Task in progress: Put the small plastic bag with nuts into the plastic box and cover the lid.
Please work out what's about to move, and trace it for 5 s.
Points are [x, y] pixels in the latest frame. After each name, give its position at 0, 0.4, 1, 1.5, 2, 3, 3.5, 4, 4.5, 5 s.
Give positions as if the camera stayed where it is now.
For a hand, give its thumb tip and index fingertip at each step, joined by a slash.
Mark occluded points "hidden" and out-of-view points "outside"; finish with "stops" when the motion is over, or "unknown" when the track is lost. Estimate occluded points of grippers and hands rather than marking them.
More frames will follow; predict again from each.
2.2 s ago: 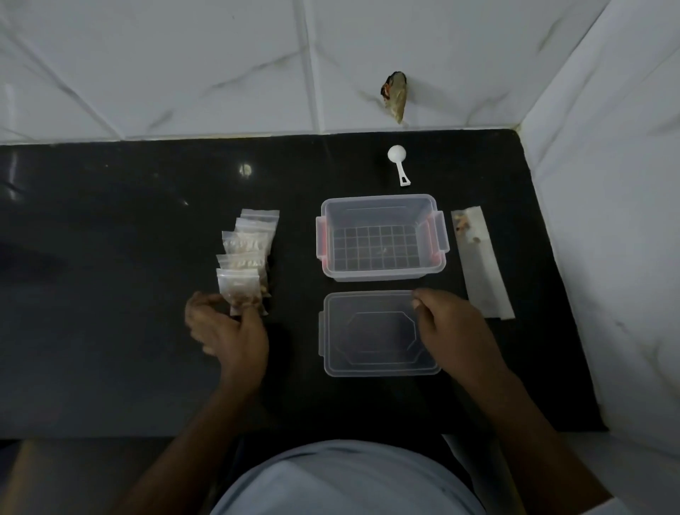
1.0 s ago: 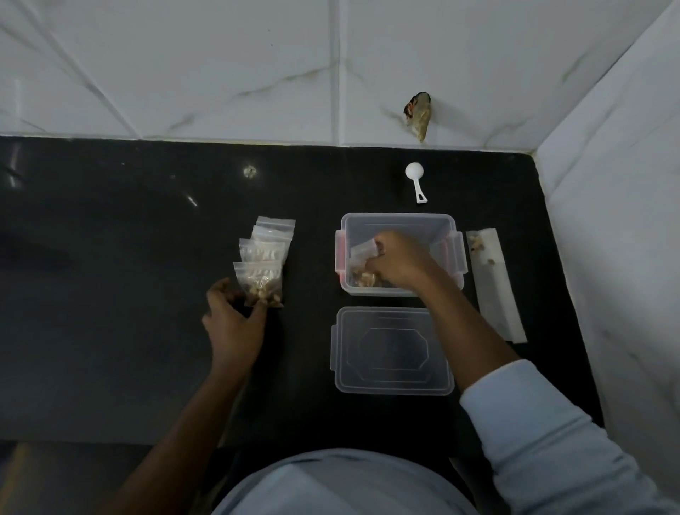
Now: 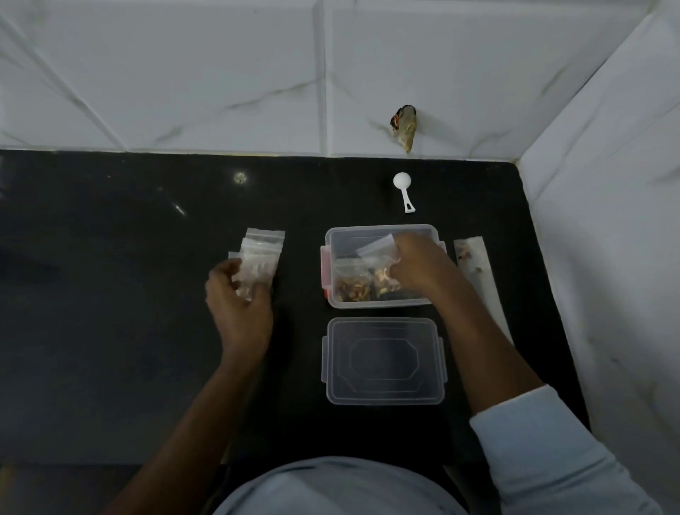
small zip bag of nuts: [380, 265] [386, 277] [389, 291] hidden hidden hidden hidden hidden hidden hidden
small zip bag of nuts: [250, 276] [252, 278] [347, 251] [352, 275] [348, 279] [354, 280] stops
small zip bag of nuts: [260, 252] [260, 252] [260, 252] [257, 258] [259, 262] [389, 277] [383, 280] [381, 277] [391, 284] hidden
small zip bag of nuts: [266, 236] [266, 236] [266, 236] [266, 236] [266, 236] [265, 248] [264, 249] [258, 218] [379, 241] [401, 275]
left hand: [263, 278]/[239, 260] [256, 289]/[229, 270] [343, 269]/[325, 228] [257, 264]/[232, 246] [259, 267]/[242, 258] [260, 239]/[247, 225] [269, 256]/[241, 243] [267, 229]/[248, 216] [382, 244]/[359, 216] [397, 266]/[392, 268]
right hand: [394, 265]/[391, 256] [398, 269]/[394, 260] [348, 259]/[348, 238] [365, 290]/[358, 289] [356, 289]/[352, 290] [398, 277]/[391, 278] [383, 271]/[380, 263] [383, 270]/[382, 268] [401, 254]/[398, 230] [434, 235]/[429, 220]

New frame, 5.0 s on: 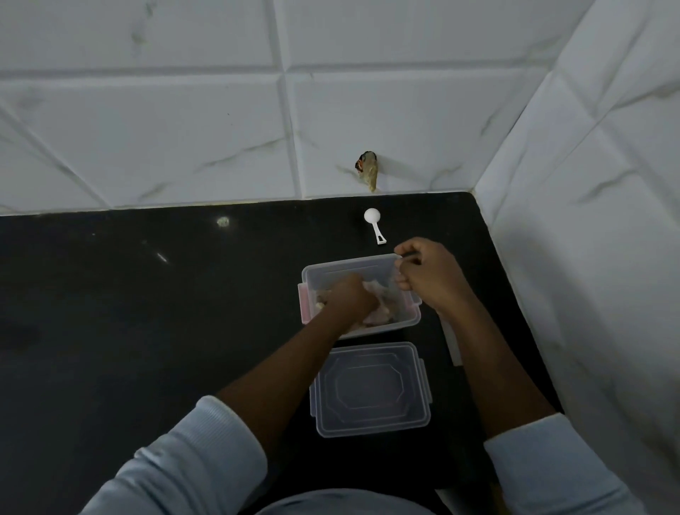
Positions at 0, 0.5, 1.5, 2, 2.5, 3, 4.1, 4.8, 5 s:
small zip bag of nuts: [378, 303] [358, 307] [376, 307] hidden hidden hidden hidden hidden hidden
clear plastic lid: [371, 389] [371, 389] [388, 394] [362, 289] [360, 294] stops
left hand: [373, 295]/[369, 297] [346, 294]/[340, 286] [329, 401]/[320, 387] [309, 295]/[303, 279] [305, 296]/[300, 283] [306, 290]/[296, 280] [396, 280]/[383, 245] [394, 277]/[383, 244] [362, 258]/[354, 241]
right hand: [401, 264]/[395, 251] [371, 296]/[370, 297] [423, 371]/[438, 367] [407, 281]/[414, 264] [404, 281]/[417, 257] [362, 264]/[373, 235] [420, 299]/[405, 310] [413, 317]/[409, 295] [398, 294]/[397, 266]

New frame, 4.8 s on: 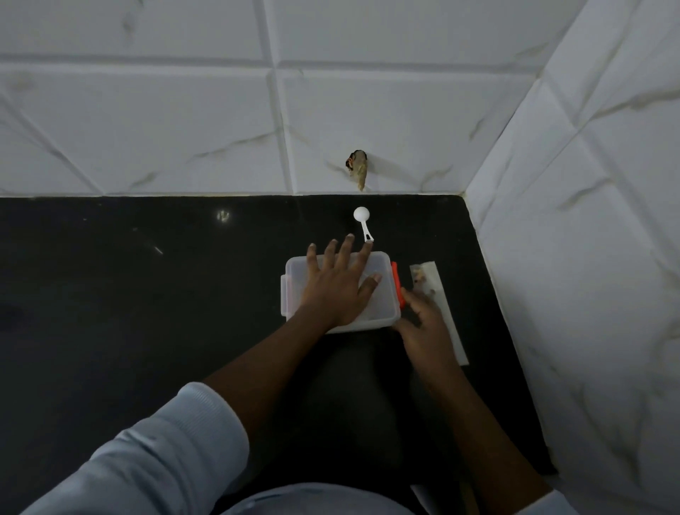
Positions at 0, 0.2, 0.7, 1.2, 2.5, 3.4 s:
clear plastic lid: [341, 291] [344, 292] [339, 292] [341, 291] [301, 220] [299, 206]
clear plastic box with red latches: [342, 295] [343, 295] [339, 295] [341, 294] [300, 231] [298, 217]
left hand: [376, 275]/[367, 241] [344, 253]/[339, 237] [274, 295]/[286, 290] [309, 306]/[282, 276] [267, 226]/[246, 207] [265, 206]/[245, 194]
right hand: [392, 315]/[390, 293] [378, 290]/[379, 263] [318, 291]/[327, 251] [319, 293]/[325, 252] [341, 226]/[355, 203] [332, 208]/[349, 191]

